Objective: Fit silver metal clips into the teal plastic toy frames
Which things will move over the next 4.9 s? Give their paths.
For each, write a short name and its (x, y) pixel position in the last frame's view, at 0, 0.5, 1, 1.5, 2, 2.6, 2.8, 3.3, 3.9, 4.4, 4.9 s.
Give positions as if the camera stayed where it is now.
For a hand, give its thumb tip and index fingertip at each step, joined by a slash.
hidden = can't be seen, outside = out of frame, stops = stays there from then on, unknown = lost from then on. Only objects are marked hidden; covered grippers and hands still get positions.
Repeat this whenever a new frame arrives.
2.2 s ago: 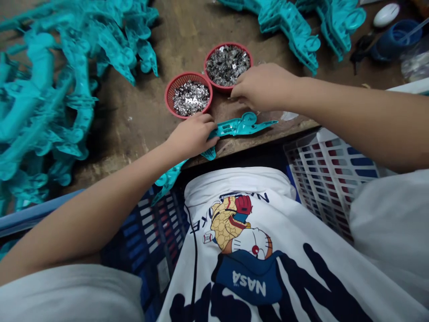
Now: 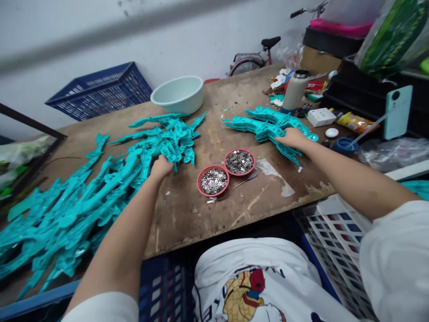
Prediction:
teal plastic toy frame: (168, 152) (173, 147) (189, 131) (239, 201) (246, 209) (241, 207) (240, 209) (243, 215) (238, 208) (235, 203) (231, 204)
right hand: (275, 139)/(283, 138) (269, 135)/(278, 126) (186, 169)/(192, 156) (252, 197)/(255, 195) (249, 164)/(248, 163) (244, 166)/(247, 165) (248, 161)/(247, 160) (249, 193)/(246, 197) (244, 158)/(241, 156) stops

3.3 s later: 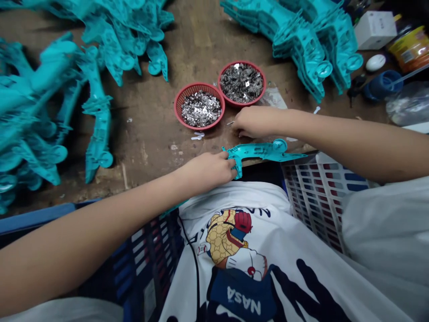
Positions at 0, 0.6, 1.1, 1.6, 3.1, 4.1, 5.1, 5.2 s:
teal plastic toy frame: (234, 157) (228, 149) (226, 144) (220, 144) (215, 146) (211, 146) (218, 147) (218, 148)
left hand: (222, 172)/(225, 177) (215, 161)/(218, 166) (209, 151)/(213, 156) (207, 156)/(211, 158) (206, 123)/(208, 125) (228, 117)/(208, 109) (226, 141)/(232, 129) (225, 151)/(233, 137)
right hand: (243, 134)/(238, 139) (246, 81)/(240, 80) (244, 83)/(240, 84) (243, 80)/(240, 81) (244, 134)/(238, 136) (244, 143)/(241, 138) (232, 129)/(230, 131) (238, 130)/(237, 133)

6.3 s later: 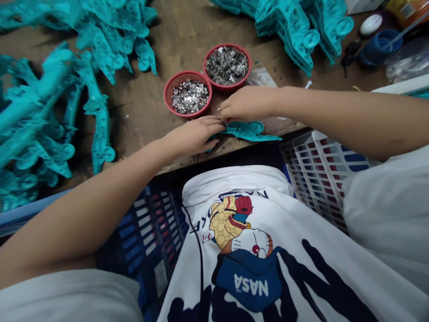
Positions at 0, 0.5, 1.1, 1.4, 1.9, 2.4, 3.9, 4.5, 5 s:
thin metal pick tool: (220, 109) (220, 109) (220, 109) (220, 109) hidden hidden (227, 104) (225, 112) (226, 122)
left hand: (217, 140)/(227, 134) (217, 140)/(228, 133) (217, 140)/(228, 132) (216, 140)/(229, 130) (216, 140)/(229, 132) (217, 140)/(228, 132) (216, 140)/(229, 129) (210, 134)/(212, 125) (214, 132)/(219, 129)
right hand: (225, 122)/(226, 121) (227, 120)/(229, 120) (224, 117)/(230, 118) (225, 116)/(231, 119) (225, 117)/(229, 118) (223, 115)/(229, 117) (233, 95)/(241, 94) (240, 115)/(240, 115) (239, 121)/(238, 122)

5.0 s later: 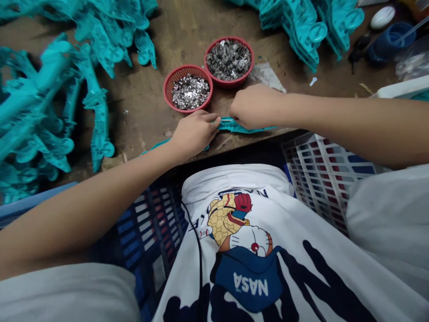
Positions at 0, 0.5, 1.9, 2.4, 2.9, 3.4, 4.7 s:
teal plastic toy frame: (207, 131) (207, 133) (208, 133) (211, 132) outside (227, 26) (236, 37)
thin metal pick tool: (227, 119) hidden (236, 93) (242, 94) (248, 95) stops
left hand: (215, 129)/(220, 126) (216, 130)/(220, 126) (215, 129)/(223, 124) (217, 131)/(222, 130) (195, 94)/(205, 64) (210, 99)/(215, 89) (134, 14)/outside

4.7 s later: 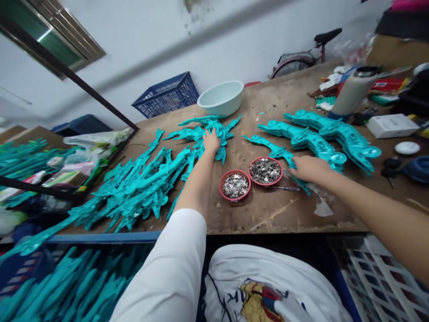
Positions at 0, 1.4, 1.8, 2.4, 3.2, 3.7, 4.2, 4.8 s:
teal plastic toy frame: (212, 138) (258, 225) (251, 217) (243, 209) (249, 204) (243, 206) stops
left hand: (224, 140)/(219, 130) (245, 208)/(264, 200) (247, 223)/(248, 212) (237, 217)/(241, 217) (249, 228)/(252, 206) (236, 188)/(236, 188) (233, 187)/(236, 186) (239, 188)/(245, 188)

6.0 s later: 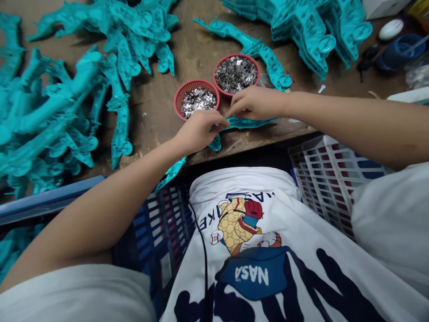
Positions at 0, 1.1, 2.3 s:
left hand: (220, 126)/(228, 129) (225, 150)/(232, 147) (224, 143)/(229, 141)
right hand: (234, 115)/(226, 120) (233, 116)/(232, 114) (237, 120)/(229, 126)

